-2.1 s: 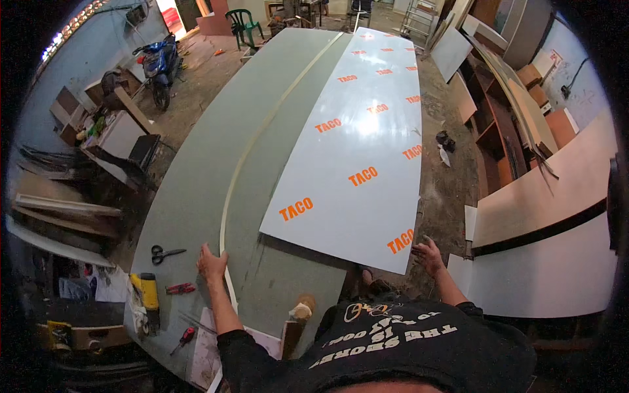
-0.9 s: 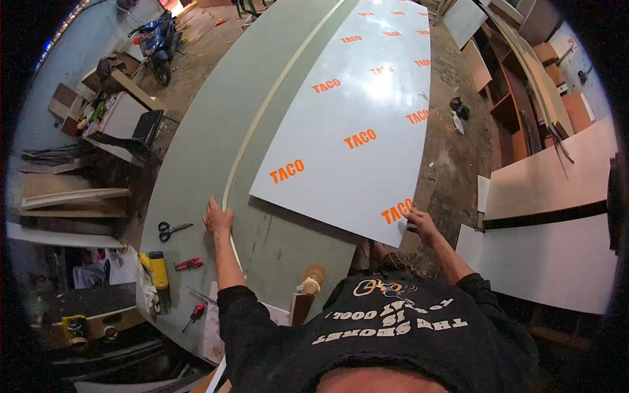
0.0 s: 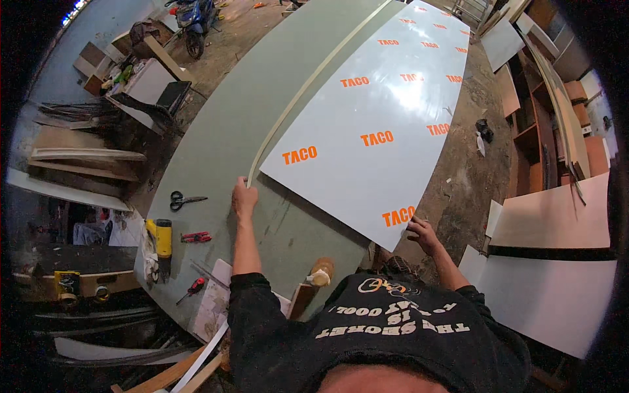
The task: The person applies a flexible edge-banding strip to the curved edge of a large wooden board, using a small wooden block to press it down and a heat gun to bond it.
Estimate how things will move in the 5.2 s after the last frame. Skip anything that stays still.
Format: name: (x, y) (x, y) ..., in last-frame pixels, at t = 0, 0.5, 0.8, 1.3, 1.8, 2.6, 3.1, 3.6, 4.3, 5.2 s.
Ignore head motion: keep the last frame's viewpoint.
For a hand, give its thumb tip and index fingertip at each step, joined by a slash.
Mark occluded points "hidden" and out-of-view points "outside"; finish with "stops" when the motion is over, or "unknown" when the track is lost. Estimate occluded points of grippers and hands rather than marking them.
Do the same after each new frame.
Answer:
large white laminated board with orange TACO logos: (381, 108) (381, 109) (381, 109) (403, 58) stops
long flexible cream edge-banding strip: (297, 98) (305, 103) (315, 90) (340, 58) (388, 1) stops
left hand: (250, 188)/(244, 180) (260, 188)/(264, 189) (271, 190)/(268, 184) (280, 203)/(271, 187) (283, 164)/(267, 141) (483, 146)/(480, 144) (501, 80)/(500, 79) (487, 72)/(483, 73) (459, 73)/(460, 75) (472, 57)/(470, 60)
right hand: (410, 223)/(407, 213) (411, 223)/(408, 213) (409, 228)/(410, 215) (418, 239)/(420, 231) (450, 234)/(448, 232) (484, 232)/(481, 234) (507, 169)/(503, 171) (513, 127)/(511, 130) (493, 67)/(492, 69) (429, 9)/(426, 11)

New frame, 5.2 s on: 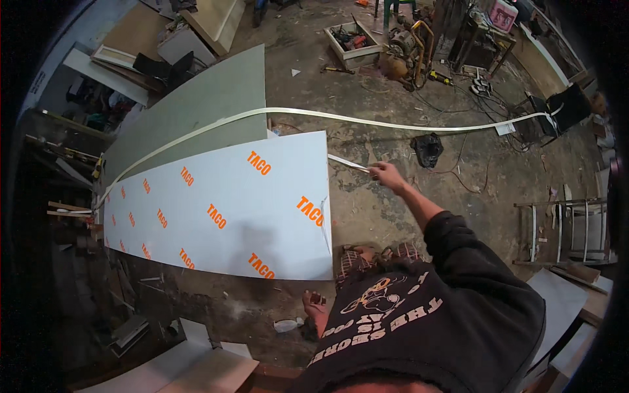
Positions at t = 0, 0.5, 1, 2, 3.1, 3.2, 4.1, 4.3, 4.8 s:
large white laminated board with orange TACO logos: (211, 211) (213, 216) (196, 215) (201, 212) (312, 149) stops
left hand: (301, 292)/(306, 289) (313, 290)/(315, 282) (328, 288)/(330, 286) (321, 279)/(319, 277) (403, 217)/(401, 216) (412, 216)/(409, 216) (522, 170)/(517, 169) (552, 157)/(549, 157) (526, 164)/(522, 165)
right hand: (369, 169)/(368, 166) (331, 148)/(328, 153) (330, 159)/(329, 167) (351, 157)/(351, 161) (504, 254)/(504, 251) (510, 254)/(510, 251) (530, 255)/(529, 256) (544, 239)/(543, 239) (560, 206)/(558, 208)

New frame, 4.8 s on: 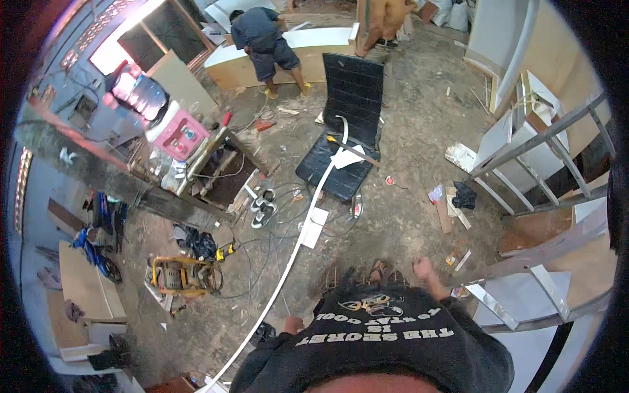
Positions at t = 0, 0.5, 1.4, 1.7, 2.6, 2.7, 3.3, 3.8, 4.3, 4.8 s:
long flexible cream edge-banding strip: (287, 270) (287, 270) (287, 270) (287, 270) (293, 250) (292, 249) (262, 273) (232, 337) (252, 343) (233, 359)
left hand: (303, 316)/(302, 318) (316, 247)/(315, 250) (322, 172)/(327, 177) (339, 215)/(330, 216) (342, 160)/(336, 158) (343, 161)/(340, 161) (308, 178)/(299, 178) (267, 156)/(254, 160) outside unknown
right hand: (413, 262)/(414, 263) (416, 230)/(414, 223) (335, 161)/(322, 159) (354, 154)/(350, 153) (352, 154)/(353, 150) (354, 154)/(354, 150) (361, 158)/(354, 150) (294, 229)/(274, 223) (307, 288)/(302, 289) (261, 318)/(254, 320)

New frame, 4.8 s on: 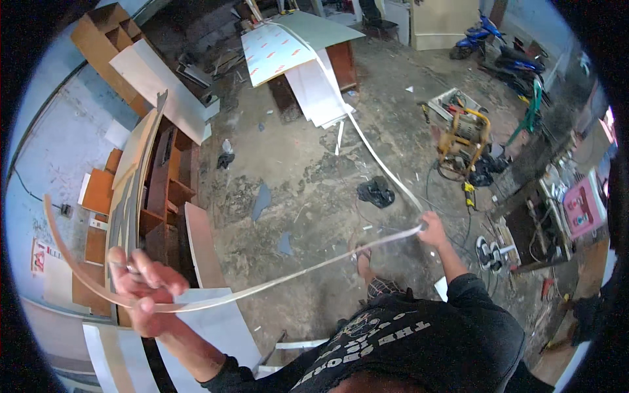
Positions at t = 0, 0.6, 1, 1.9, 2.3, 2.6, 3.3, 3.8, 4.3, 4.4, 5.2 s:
long flexible cream edge-banding strip: (383, 169) (380, 156) (322, 77) (305, 76) (300, 57) (321, 81) (233, 22) (305, 65) (307, 73) (302, 70) (281, 59)
left hand: (150, 302)/(124, 254) (133, 156)/(130, 148) (133, 144)/(134, 138) (215, 118)/(217, 119) (217, 110)/(219, 110) (204, 121)/(206, 123) (201, 76)/(201, 77) (211, 52)/(211, 53) (209, 44)/(209, 46) (211, 41)/(212, 41) (232, 22)/(231, 21)
right hand: (418, 229)/(420, 222) (429, 105)/(426, 97) outside outside outside unknown

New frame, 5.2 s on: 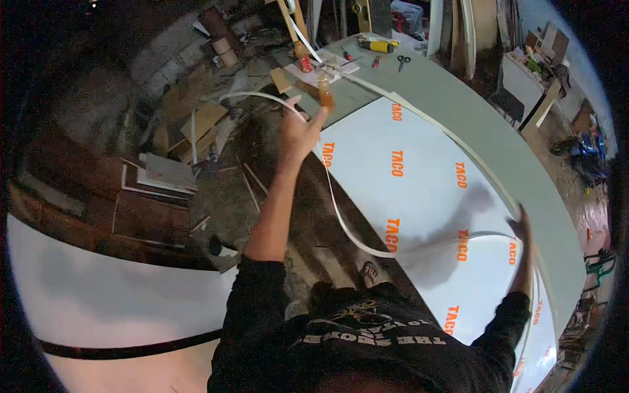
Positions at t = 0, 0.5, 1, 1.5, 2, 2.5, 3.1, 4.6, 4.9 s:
long flexible cream edge-banding strip: (442, 243) (456, 208) (396, 158) (411, 166) (416, 187) (380, 212) (332, 192) (339, 194) (339, 192)
left hand: (324, 111)/(301, 99) (368, 102)/(349, 89) (303, 73)/(320, 71) (324, 80)/(327, 77) (324, 83)/(321, 84) (290, 114)/(296, 116) (306, 148)/(312, 152) (320, 155)/(321, 157) (321, 155)/(322, 157)
right hand: (505, 223)/(517, 204) (356, 133)/(344, 141) (349, 125)/(338, 135) (349, 132)/(338, 143) (341, 141)/(337, 147) (314, 164)/(318, 155) (324, 203)/(333, 198) (358, 230)/(360, 230) (357, 231)/(358, 227)

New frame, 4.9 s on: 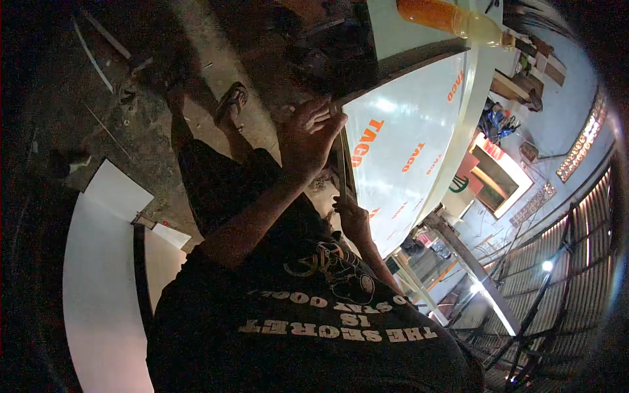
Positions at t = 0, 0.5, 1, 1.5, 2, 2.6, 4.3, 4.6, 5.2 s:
long flexible cream edge-banding strip: (343, 182) (344, 180) (344, 181) (344, 182) (344, 182) (346, 186) (351, 193) stops
right hand: (339, 212)/(338, 200) (343, 204)/(338, 198) (344, 204)/(338, 200) (344, 204)/(338, 198) (343, 203)/(338, 199) (344, 205)/(344, 197) (350, 201)/(353, 203) (353, 198)/(357, 203) (351, 195)/(356, 199)

